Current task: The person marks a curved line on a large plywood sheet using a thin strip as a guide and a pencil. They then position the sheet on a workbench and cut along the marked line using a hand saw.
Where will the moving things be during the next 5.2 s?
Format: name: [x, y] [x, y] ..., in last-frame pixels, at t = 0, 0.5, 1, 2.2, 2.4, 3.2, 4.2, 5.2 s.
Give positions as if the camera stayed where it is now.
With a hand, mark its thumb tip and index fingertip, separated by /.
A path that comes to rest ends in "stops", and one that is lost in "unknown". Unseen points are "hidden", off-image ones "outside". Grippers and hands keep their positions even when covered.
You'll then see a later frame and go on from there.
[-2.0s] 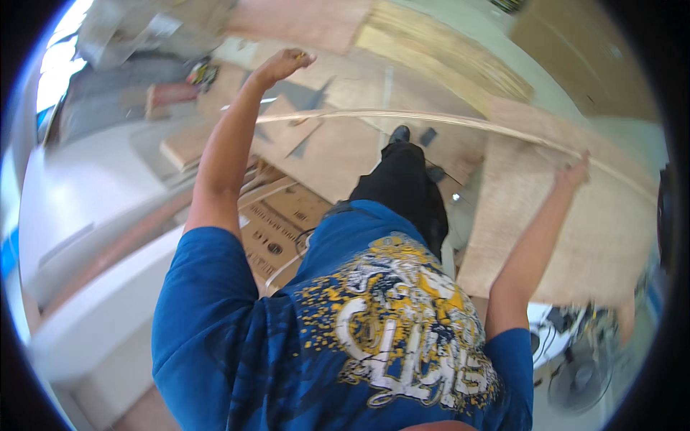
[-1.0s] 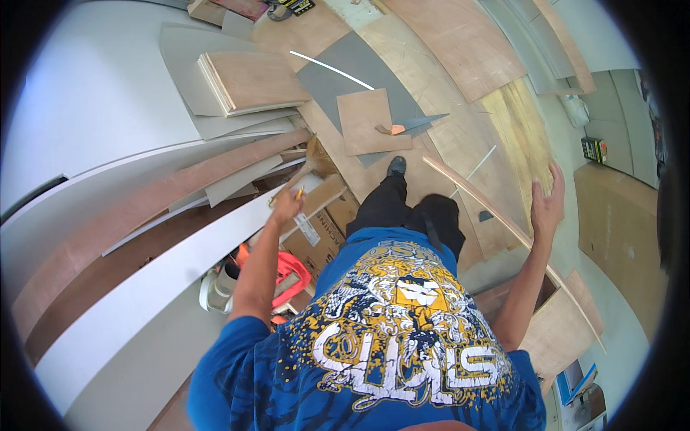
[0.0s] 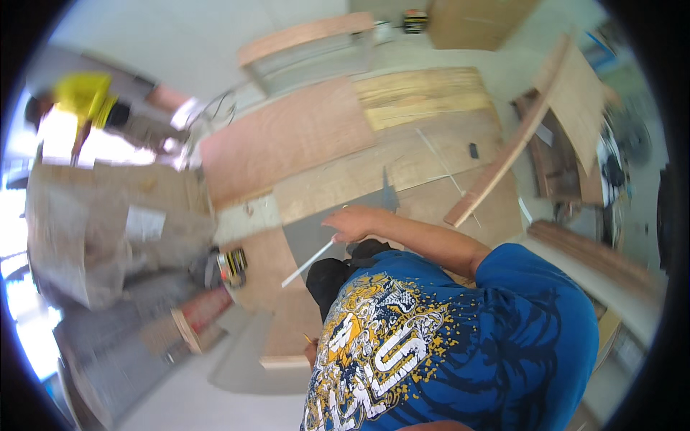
long thin plywood strip: [517, 144] [517, 144] [517, 144] [517, 144] [517, 144] [517, 144] [517, 144] [562, 57]
yellow pencil: [308, 340] [261, 205] [322, 80] [409, 29] [451, 11] [517, 10] [556, 22] [557, 37]
left hand: [307, 329]/[311, 330] [269, 208]/[268, 213] [322, 85]/[318, 88] [415, 27]/[412, 27] [456, 11]/[453, 11] [520, 12]/[516, 12] [558, 23]/[557, 24] [562, 39]/[562, 43]
right hand: [335, 242]/[327, 225] [382, 159]/[386, 143] [398, 143]/[406, 133] [533, 55]/[534, 56] [548, 53]/[549, 54] [573, 50]/[581, 54] [569, 46]/[575, 52] [562, 57]/[566, 63]

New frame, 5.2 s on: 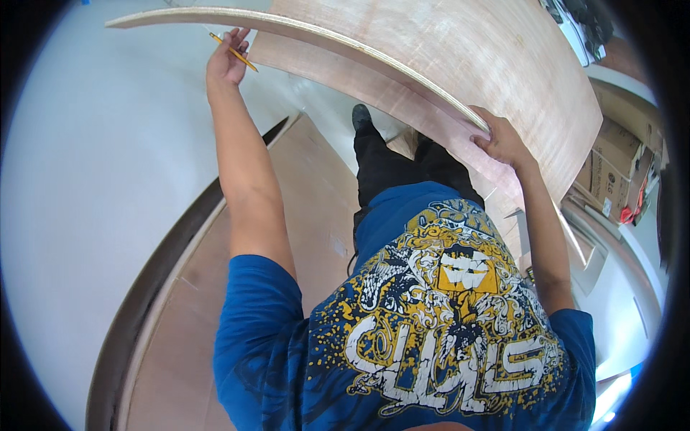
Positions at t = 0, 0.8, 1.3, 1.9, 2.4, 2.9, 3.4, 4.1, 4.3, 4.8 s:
yellow pencil: [234, 52] [231, 34] stops
left hand: [227, 36]/[239, 31] [244, 30]/[253, 24] [246, 25]/[254, 21] [246, 25]/[253, 19] [247, 21]/[254, 17] [247, 21]/[252, 17] [248, 24]/[254, 18] stops
right hand: [476, 139]/[470, 108] [487, 145]/[482, 128] stops

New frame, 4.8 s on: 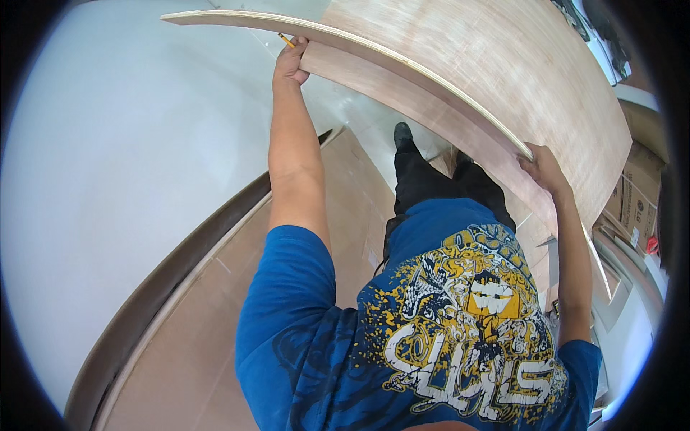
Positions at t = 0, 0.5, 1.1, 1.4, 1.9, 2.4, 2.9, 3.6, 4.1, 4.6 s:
yellow pencil: [287, 41] [287, 42] [277, 43] [275, 41] [273, 43] [276, 42] [262, 79] [305, 56] [316, 50] [360, 70]
left hand: [305, 39]/[308, 34] [303, 38]/[307, 34] [296, 40]/[299, 39] [292, 40]/[294, 34] [289, 37]/[294, 33] [292, 37]/[296, 33] [238, 75]/[255, 71] [309, 49]/[306, 49] [320, 45]/[313, 43] [367, 63]/[364, 69]
right hand: [522, 161]/[520, 147] [523, 162]/[520, 149] [521, 161]/[515, 143] [521, 159]/[514, 141] [520, 159]/[512, 139] [522, 159]/[513, 140] [518, 157]/[512, 141] [514, 155]/[509, 136] stops

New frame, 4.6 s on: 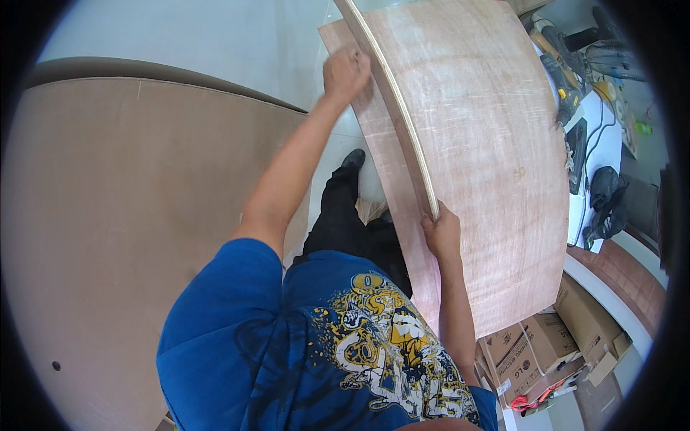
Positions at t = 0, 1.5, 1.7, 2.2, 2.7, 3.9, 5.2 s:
long thin plywood strip: [414, 151] [413, 150] [414, 153] [413, 149] [414, 151] [433, 274] [436, 274]
yellow pencil: [355, 59] outside [353, 40] [337, 29] [359, 63] [401, 151] [395, 184]
left hand: [364, 57]/[358, 62] [338, 5]/[335, 10] [362, 43]/[356, 47] [344, 26]/[340, 36] [365, 65]/[359, 65] [408, 165]/[417, 153] [402, 187]/[399, 180]
right hand: [427, 217]/[432, 199] [427, 218]/[432, 201] [428, 218]/[433, 202] [427, 217]/[432, 199] [427, 220]/[433, 200] [436, 312]/[456, 294] [442, 312]/[451, 297]

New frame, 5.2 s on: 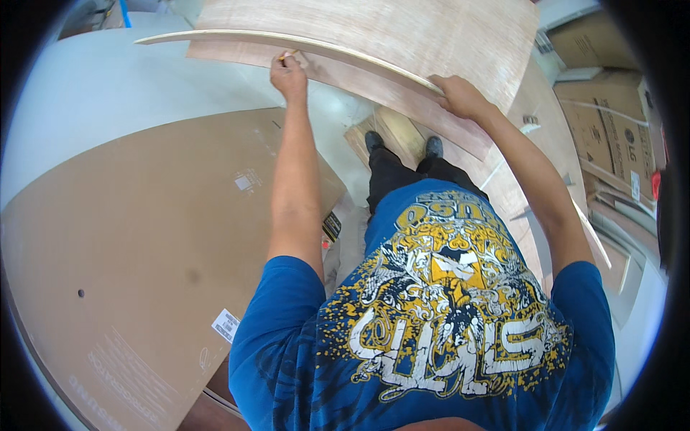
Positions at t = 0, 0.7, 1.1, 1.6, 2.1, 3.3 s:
long thin plywood strip: [388, 72] [405, 81] [409, 84] [431, 59] [431, 89] [605, 197]
yellow pencil: [287, 57] [447, 125] [462, 155] [361, 108] [366, 93] [577, 243]
left hand: [289, 53]/[289, 54] [451, 126]/[448, 125] [460, 147]/[463, 152] [348, 81]/[355, 78] [358, 67]/[357, 70] [589, 251]/[594, 233]
right hand: [444, 100]/[432, 79] [438, 97]/[428, 79] [438, 93]/[427, 80] [447, 54]/[441, 47] [483, 110]/[475, 95] [556, 249]/[564, 243]

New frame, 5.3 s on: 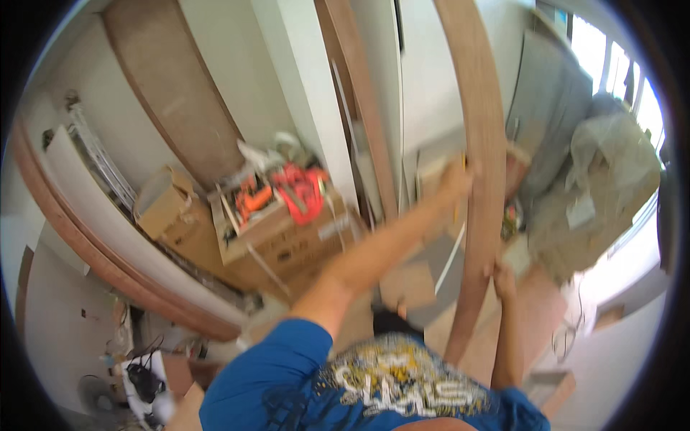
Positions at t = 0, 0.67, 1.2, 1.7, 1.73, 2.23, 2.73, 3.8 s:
long thin plywood strip: [487, 172] [407, 188] [378, 164] [379, 163] [383, 164] [383, 191] [383, 191] hidden
yellow pencil: [465, 163] [321, 168] [260, 367] [304, 358] [306, 358] [344, 410] outside hidden
left hand: [476, 217]/[475, 213] [336, 167]/[338, 172] [269, 352]/[270, 355] [315, 361]/[314, 370] [314, 355]/[313, 364] [353, 406]/[356, 413] [352, 429]/[357, 430] unknown
right hand: [485, 298]/[484, 292] [425, 144]/[417, 145] [389, 125]/[384, 127] [403, 134]/[397, 135] [404, 135]/[399, 136] [392, 241]/[393, 245] [334, 329]/[333, 329] [54, 349]/[48, 343]

